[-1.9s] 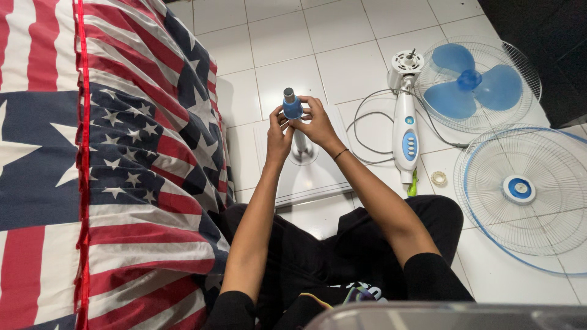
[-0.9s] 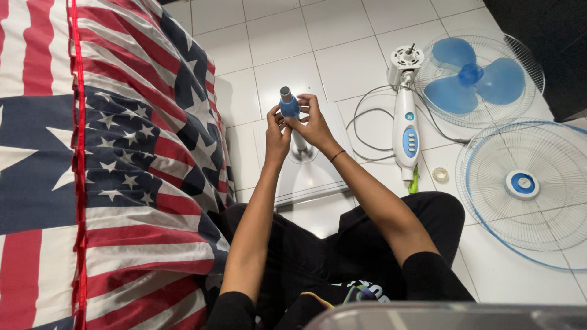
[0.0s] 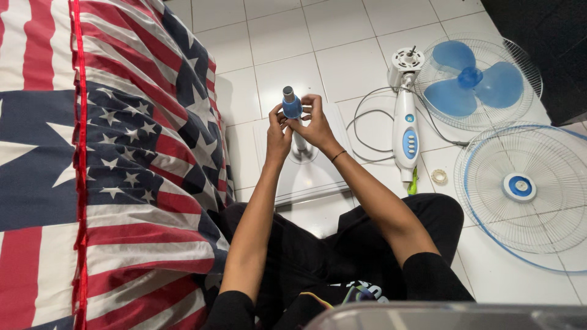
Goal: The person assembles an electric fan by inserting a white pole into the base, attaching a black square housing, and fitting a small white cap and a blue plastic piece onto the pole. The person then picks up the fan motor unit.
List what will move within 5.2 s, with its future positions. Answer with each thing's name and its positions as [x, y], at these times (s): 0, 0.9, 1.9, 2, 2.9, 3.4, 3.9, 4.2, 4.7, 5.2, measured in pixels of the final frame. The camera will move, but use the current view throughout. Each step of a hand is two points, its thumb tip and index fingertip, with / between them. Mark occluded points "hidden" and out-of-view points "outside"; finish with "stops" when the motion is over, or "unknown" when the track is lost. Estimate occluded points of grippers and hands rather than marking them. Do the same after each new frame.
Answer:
left hand: [291, 121]/[281, 104] [292, 121]/[283, 106] [293, 121]/[282, 106] [293, 121]/[284, 106] [293, 122]/[289, 108] [297, 126]/[290, 112] stops
right hand: [289, 122]/[302, 97] [287, 121]/[299, 95] [288, 118]/[295, 97] [288, 118]/[294, 98] [285, 117]/[294, 100] [285, 118]/[291, 95] [278, 112]/[299, 103] [282, 117]/[291, 81] [283, 115]/[286, 92] [277, 112]/[291, 94]

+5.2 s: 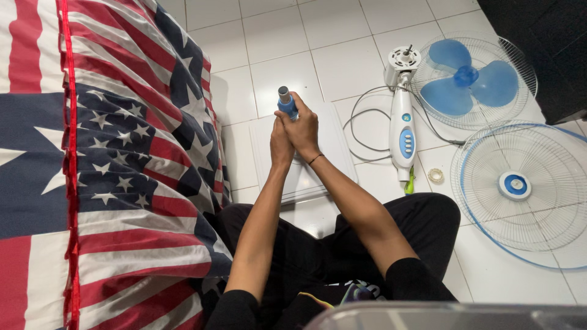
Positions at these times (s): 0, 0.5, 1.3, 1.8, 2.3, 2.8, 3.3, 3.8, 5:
white fan base with pole: [300, 149] [301, 150] [302, 151] [295, 151] [298, 151] [296, 153] [296, 153] [296, 153] [295, 131]
left hand: [292, 127]/[285, 115] [298, 124]/[290, 116] [298, 122]/[289, 117] [291, 103]/[266, 90] [283, 95]/[284, 90] [276, 104]/[278, 95] [275, 115]/[271, 107] [299, 136]/[273, 130] [307, 151]/[289, 135]
right hand: [274, 113]/[288, 95] [285, 101]/[283, 74] [283, 99]/[286, 85] [317, 120]/[326, 99] [332, 144]/[341, 126] [342, 153]/[349, 134] [357, 167]/[360, 151] [387, 184]/[388, 176] [317, 194]/[312, 173]

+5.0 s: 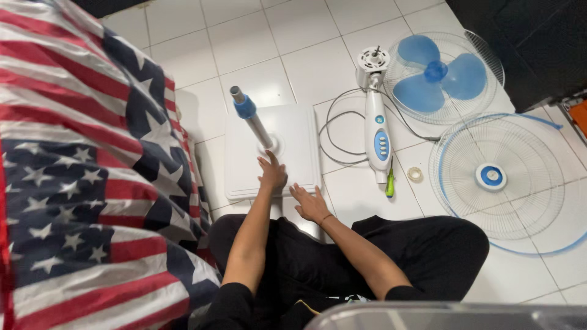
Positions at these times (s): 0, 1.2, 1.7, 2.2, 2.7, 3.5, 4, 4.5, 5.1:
white fan base with pole: [269, 146] [251, 128] [254, 123] stops
white fan motor unit with cord: [375, 115] [375, 115] [375, 115] [375, 115] [376, 115] [371, 115] [353, 129] [344, 156] [338, 170]
left hand: [285, 163]/[264, 148] [274, 158]/[248, 133] [317, 151]/[308, 142] [333, 202]/[331, 181] [331, 209]/[333, 188] [327, 208]/[335, 190] [323, 202]/[321, 197] [318, 153]/[312, 152] [322, 157]/[313, 154]
right hand: [299, 207]/[292, 187] [379, 146]/[387, 138] [407, 167]/[411, 166] [395, 155]/[408, 152] [367, 125]/[392, 118] [357, 126]/[380, 121] [338, 137]/[365, 134] [330, 168]/[353, 163] [323, 183]/[347, 174]

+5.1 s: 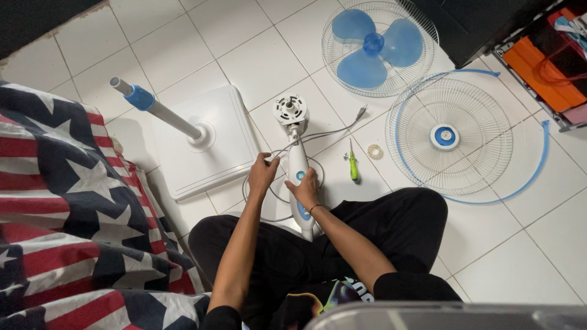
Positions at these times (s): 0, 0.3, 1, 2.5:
white fan motor unit with cord: [297, 167] [298, 167] [300, 165] [290, 231]
left hand: [277, 159]/[268, 157] [277, 147]/[269, 149] [272, 116]/[274, 132] [259, 189]/[270, 159]
right hand: [286, 184]/[308, 168] [287, 189]/[311, 172] [286, 155]/[296, 149] [279, 227]/[284, 198]

